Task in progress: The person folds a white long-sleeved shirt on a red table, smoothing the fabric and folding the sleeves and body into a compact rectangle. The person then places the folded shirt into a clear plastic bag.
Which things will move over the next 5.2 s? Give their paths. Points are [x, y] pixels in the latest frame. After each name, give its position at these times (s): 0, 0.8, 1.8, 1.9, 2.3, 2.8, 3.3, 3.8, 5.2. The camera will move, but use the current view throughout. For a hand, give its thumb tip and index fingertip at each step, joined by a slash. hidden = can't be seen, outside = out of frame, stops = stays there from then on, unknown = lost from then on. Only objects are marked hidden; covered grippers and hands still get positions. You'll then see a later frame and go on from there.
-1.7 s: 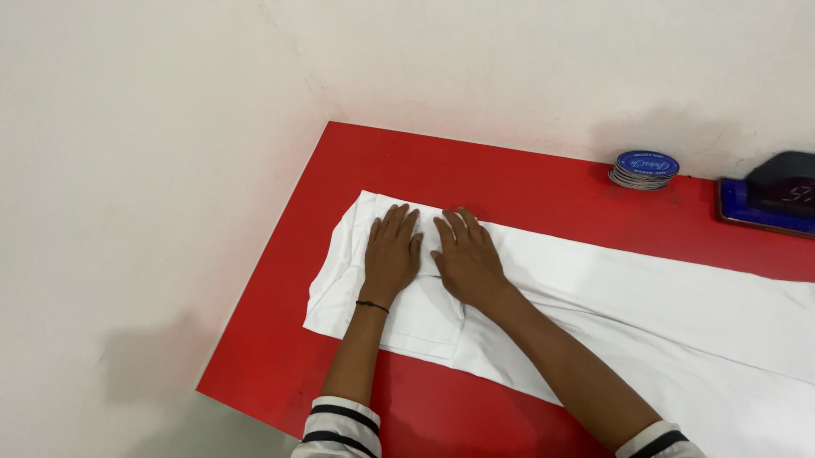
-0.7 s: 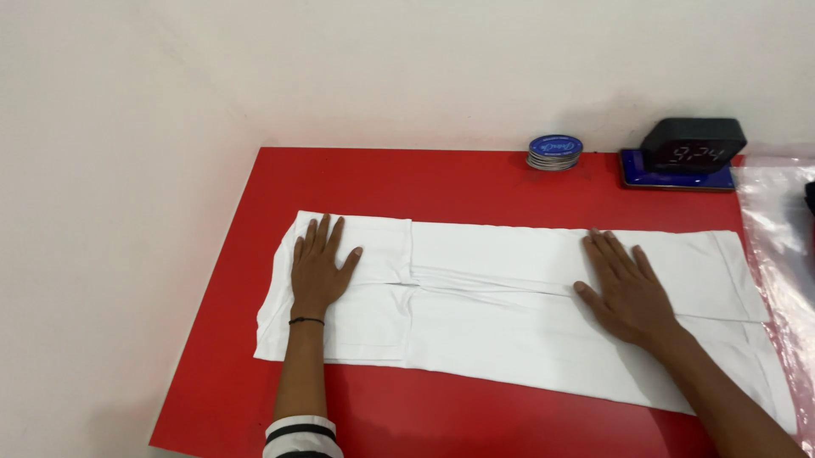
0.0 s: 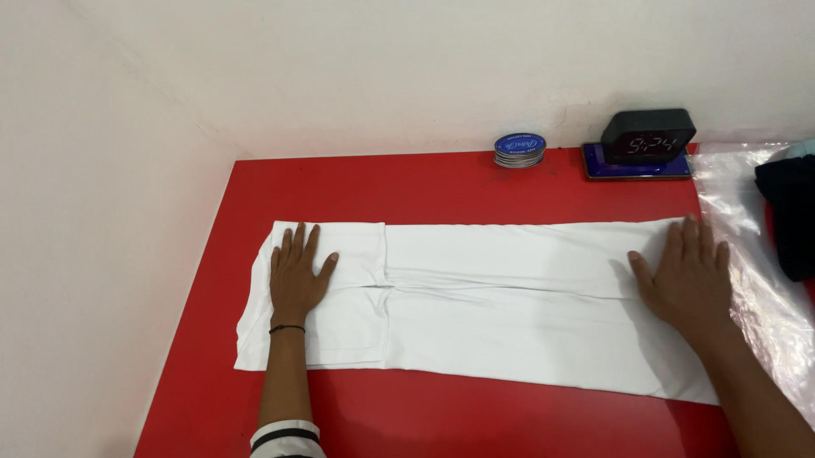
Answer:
left hand: [334, 255]/[314, 225] [339, 254]/[317, 229] [361, 276]/[355, 250] [361, 276]/[356, 251] [359, 276]/[349, 249] [535, 222]/[538, 195] [647, 279]/[691, 268] [652, 275]/[687, 259] [660, 278]/[674, 262]
right hand: [633, 255]/[678, 223] [627, 252]/[656, 222] [527, 303]/[531, 254] [559, 294]/[568, 248] [649, 286]/[685, 244] [701, 335]/[718, 320] [697, 343]/[714, 337] [711, 308]/[709, 298] [693, 346]/[699, 342]

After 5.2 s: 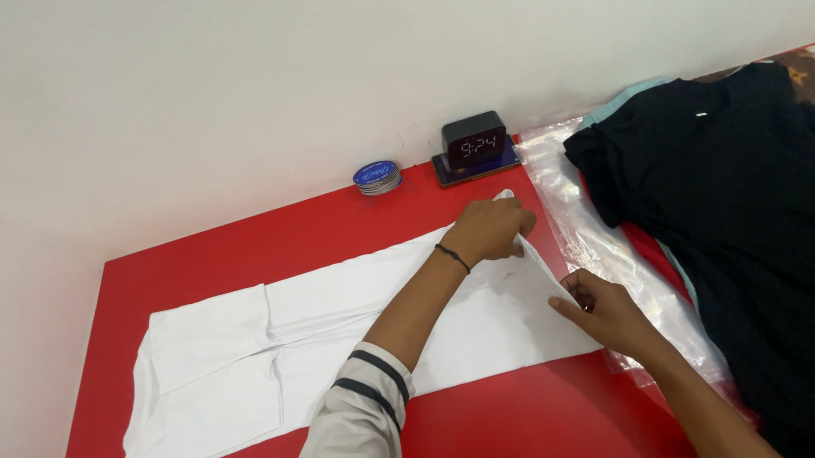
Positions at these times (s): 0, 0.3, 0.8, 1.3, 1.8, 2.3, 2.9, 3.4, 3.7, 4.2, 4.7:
white long-sleeved shirt: [350, 321] [333, 328] [327, 355] [264, 362] [267, 333] [267, 349] [281, 355] [363, 329] [390, 345] [421, 353] [421, 353]
left hand: [516, 254]/[521, 236] [492, 252]/[495, 235] [396, 262]/[399, 239] [252, 295]/[260, 272] [166, 333]/[179, 305] [141, 357]/[158, 337] [219, 359]/[171, 332] [307, 331]/[261, 291] [320, 317]/[268, 282] [346, 306]/[305, 287] [318, 286]/[314, 286]
right hand: [554, 305]/[560, 299] [525, 302]/[521, 294] [442, 307]/[434, 301] [297, 351]/[291, 340] [184, 388]/[185, 373] [143, 429]/[136, 415] [308, 338]/[299, 306] [398, 329]/[403, 293] [428, 321]/[414, 288] [474, 307]/[472, 296] [449, 243]/[456, 237]

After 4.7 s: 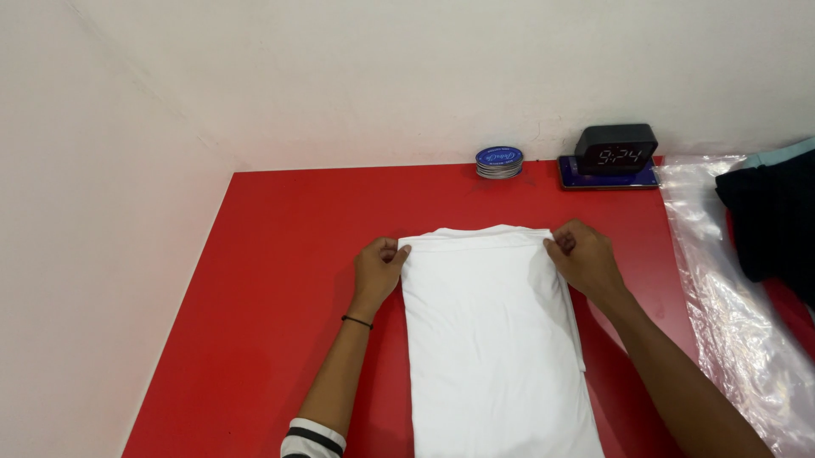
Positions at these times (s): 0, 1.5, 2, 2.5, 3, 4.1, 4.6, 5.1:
left hand: [407, 249]/[402, 247] [463, 278]/[444, 244] [481, 284]/[467, 247] [449, 258]/[433, 229] [467, 319]/[456, 278] [448, 328]/[441, 290] [477, 362]/[483, 318] [443, 357]/[446, 313]
right hand: [548, 246]/[556, 241] [509, 289]/[516, 251] [503, 274]/[504, 240] [540, 257]/[556, 221] [505, 345]/[512, 294] [530, 318]/[529, 276] [506, 367]/[502, 318] [547, 357]/[554, 301]

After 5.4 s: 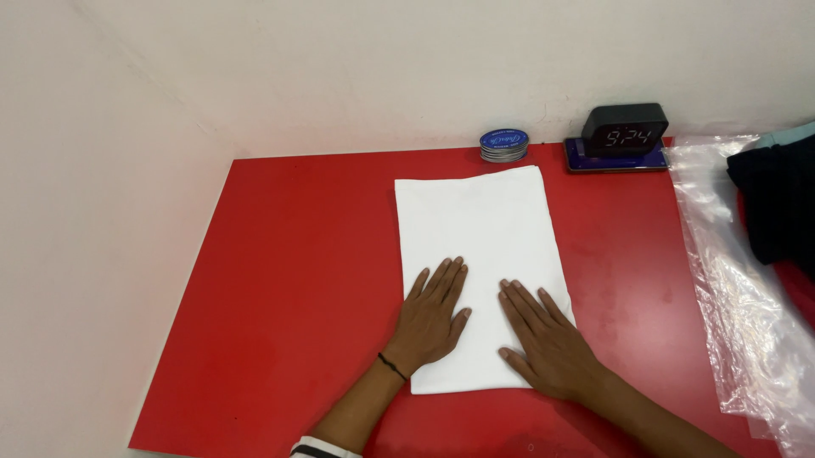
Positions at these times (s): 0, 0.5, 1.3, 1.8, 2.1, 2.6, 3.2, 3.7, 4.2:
white long-sleeved shirt: [484, 277] [505, 303] [515, 304] [513, 301] [510, 291] [503, 290] stops
left hand: [467, 307]/[465, 267] [504, 366]/[503, 337] [466, 241]/[459, 212] [431, 240]/[421, 215] [429, 235]/[416, 213] [433, 237]/[416, 214] [471, 293]/[464, 254] [427, 319]/[424, 279] [410, 331]/[418, 333]
right hand: [501, 349]/[498, 295] [588, 290]/[572, 249] [548, 296]/[569, 256] [571, 293]/[600, 249] [541, 261]/[574, 210] [550, 254]/[575, 218] [533, 337]/[539, 285] [591, 352]/[594, 293] [625, 392]/[615, 365]

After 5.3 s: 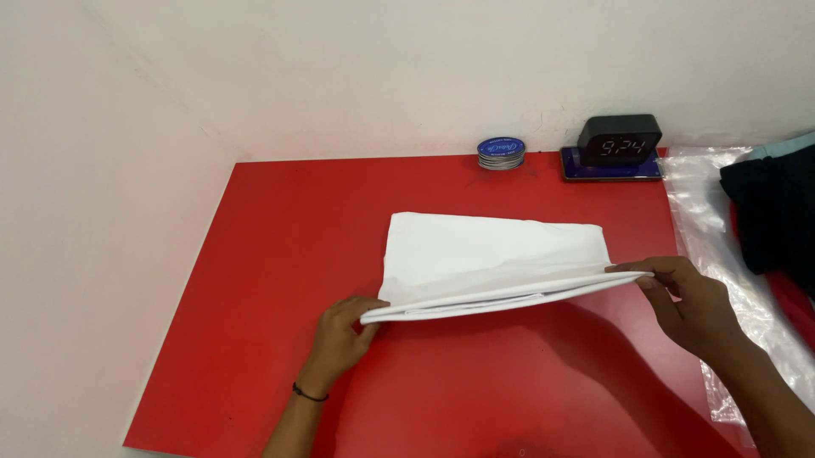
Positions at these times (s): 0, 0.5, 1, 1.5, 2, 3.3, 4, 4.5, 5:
white long-sleeved shirt: [497, 270] [514, 272] [504, 306] [500, 299] stops
left hand: [376, 316]/[387, 305] [343, 251]/[346, 245] [402, 223]/[393, 229] [431, 245]/[434, 230] [431, 249]/[434, 236] [430, 249]/[434, 235] [433, 249]/[434, 235] [447, 248]/[422, 222] [436, 252]/[407, 220]
right hand: [643, 279]/[632, 265] [708, 277]/[721, 262] [613, 247]/[626, 254] [536, 291]/[532, 277] [542, 270]/[540, 267] [462, 258]/[463, 255] [549, 185]/[574, 150] [501, 274]/[509, 235] [580, 267]/[599, 236]

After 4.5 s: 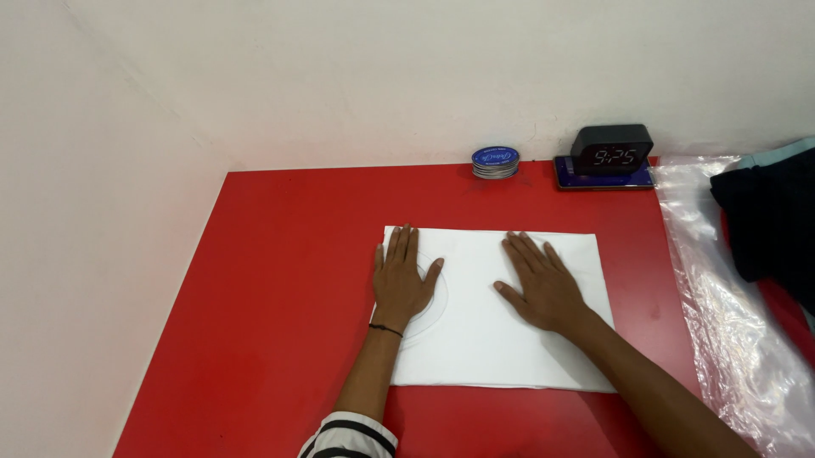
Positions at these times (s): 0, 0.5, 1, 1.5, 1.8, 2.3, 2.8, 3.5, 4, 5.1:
white long-sleeved shirt: [494, 309] [494, 309] [497, 318] [483, 325] [483, 325] [492, 313] [492, 317] [492, 321] [503, 322] [508, 306]
left hand: [442, 258]/[416, 232] [431, 262]/[402, 231] [497, 379]/[498, 300] [462, 350]/[426, 280] [473, 371]/[439, 285] [445, 289]/[449, 252] [478, 298]/[466, 260] [417, 274]/[395, 244] [420, 265]/[406, 237] [419, 237]/[413, 236]
right hand: [496, 285]/[503, 245] [575, 277]/[592, 245] [581, 288]/[564, 265] [534, 313]/[528, 308] [508, 296]/[501, 264] [533, 299]/[528, 290] [520, 292]/[518, 257] [506, 278]/[518, 241] [555, 281]/[572, 245] [591, 247]/[597, 238]

